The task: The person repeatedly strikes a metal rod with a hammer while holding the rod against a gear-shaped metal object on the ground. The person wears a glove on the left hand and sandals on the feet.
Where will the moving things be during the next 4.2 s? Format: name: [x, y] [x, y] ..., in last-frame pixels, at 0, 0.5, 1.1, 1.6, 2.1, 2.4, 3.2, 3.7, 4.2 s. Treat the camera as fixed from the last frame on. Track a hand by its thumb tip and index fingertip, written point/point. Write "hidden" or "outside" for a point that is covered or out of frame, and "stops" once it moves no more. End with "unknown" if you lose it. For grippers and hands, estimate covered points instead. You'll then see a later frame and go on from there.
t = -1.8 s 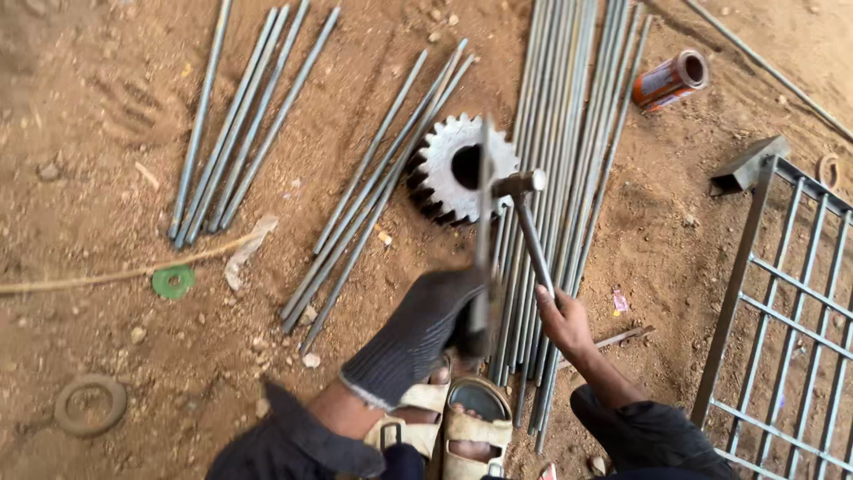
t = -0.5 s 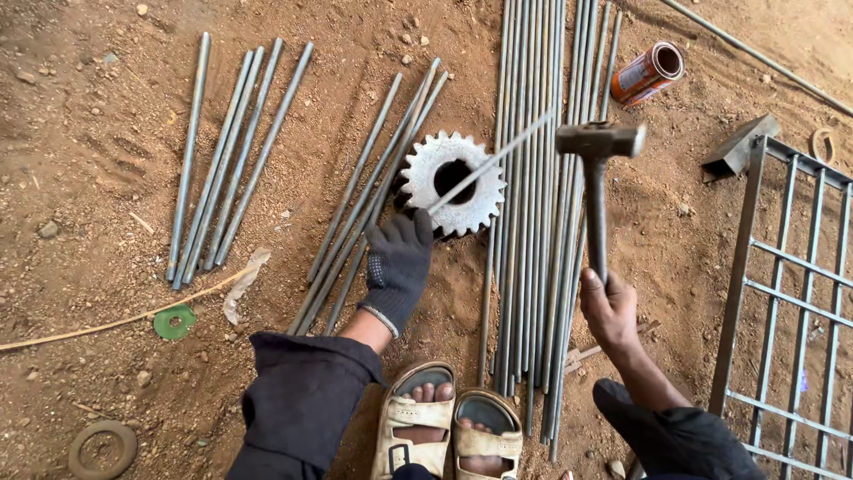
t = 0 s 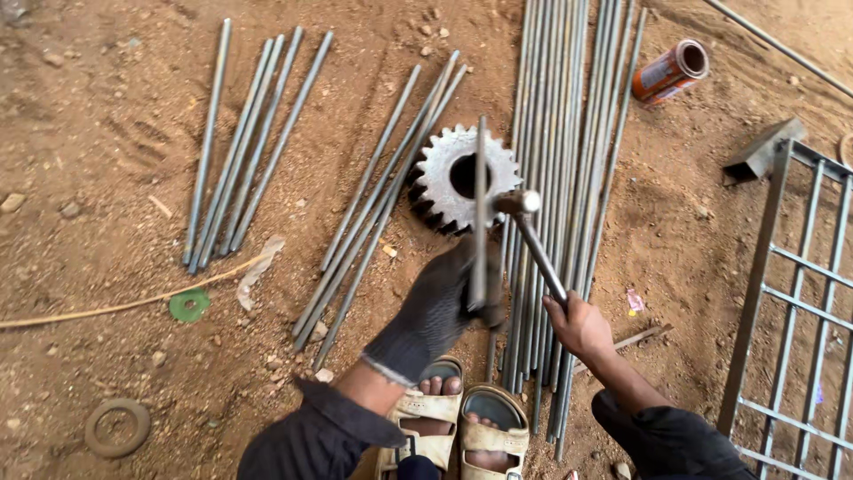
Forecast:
hammer: [536, 248] [538, 251] [546, 216] [535, 221] [531, 241] [528, 239] [756, 168] [666, 115] [666, 128]
short metal rod: [480, 213] [486, 206] [465, 237] [461, 230] [484, 211] [480, 221] [474, 238] [475, 239] [466, 239]
left hand: [469, 243]/[490, 272] [482, 237]/[501, 263] [447, 336]/[431, 342] [448, 336]/[438, 335] [479, 228]/[516, 254] [465, 259]/[498, 288] [446, 334]/[432, 335] [446, 342]/[433, 337] [430, 337]/[433, 349]
right hand: [549, 297]/[561, 310] [550, 294]/[548, 310] [573, 257]/[565, 280] [555, 266]/[559, 283] [547, 275]/[552, 301] [548, 278]/[551, 304] [706, 245]/[662, 258] [638, 200]/[616, 220] [634, 199]/[608, 219]

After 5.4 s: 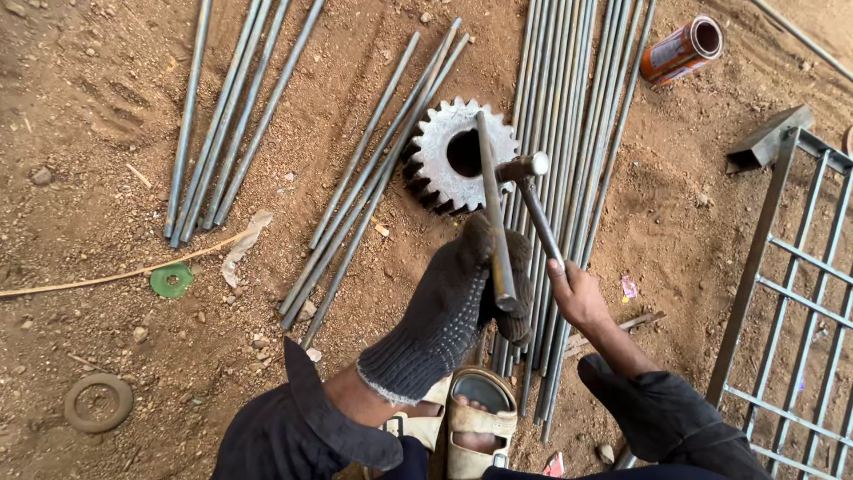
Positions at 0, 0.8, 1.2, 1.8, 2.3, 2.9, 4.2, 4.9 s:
hammer: [538, 217] [545, 213] [552, 208] [553, 192] [540, 216] [539, 214] [539, 221] [551, 239]
short metal rod: [493, 207] [468, 219] [475, 223] [472, 233] [223, 76] [218, 96] stops
short metal rod: [380, 176] [380, 176] [380, 176] [380, 176] [380, 176] [382, 146] [502, 151] [505, 147]
left hand: [480, 235]/[522, 259] [446, 301]/[454, 325] [424, 329]/[413, 328] [408, 334]/[402, 342] [213, 177]/[206, 194] [325, 237]/[294, 227] [491, 151]/[525, 175] [488, 162]/[531, 193]
right hand: [555, 263]/[558, 285] [565, 263]/[560, 285] [549, 247]/[550, 261] [566, 241]/[568, 266] [557, 259]/[561, 282] [556, 262]/[560, 285] stops

